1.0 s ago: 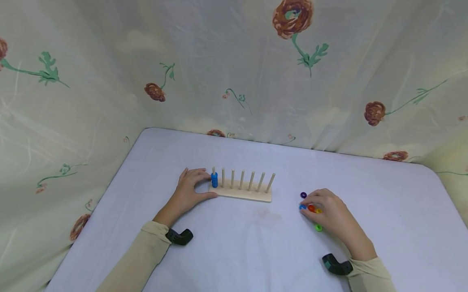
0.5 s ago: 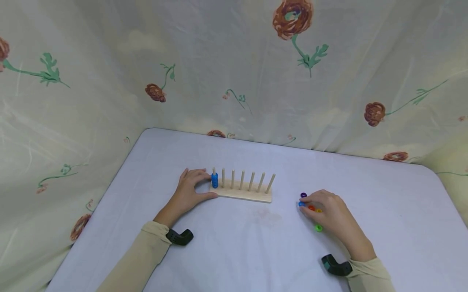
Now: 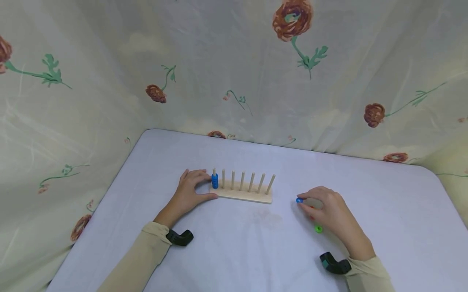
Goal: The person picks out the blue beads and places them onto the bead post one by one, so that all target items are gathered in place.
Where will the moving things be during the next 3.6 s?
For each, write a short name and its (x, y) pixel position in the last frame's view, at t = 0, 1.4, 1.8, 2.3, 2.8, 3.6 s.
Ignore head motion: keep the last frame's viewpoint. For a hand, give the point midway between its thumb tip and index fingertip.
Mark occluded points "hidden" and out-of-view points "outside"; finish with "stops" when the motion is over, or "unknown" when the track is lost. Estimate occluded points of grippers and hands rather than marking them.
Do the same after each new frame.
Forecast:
blue ring bead: (300, 200) (233, 168) (218, 167) (215, 168) (214, 169) hidden
right hand: (299, 198) (237, 168) (223, 166) (219, 168) (219, 169) unknown

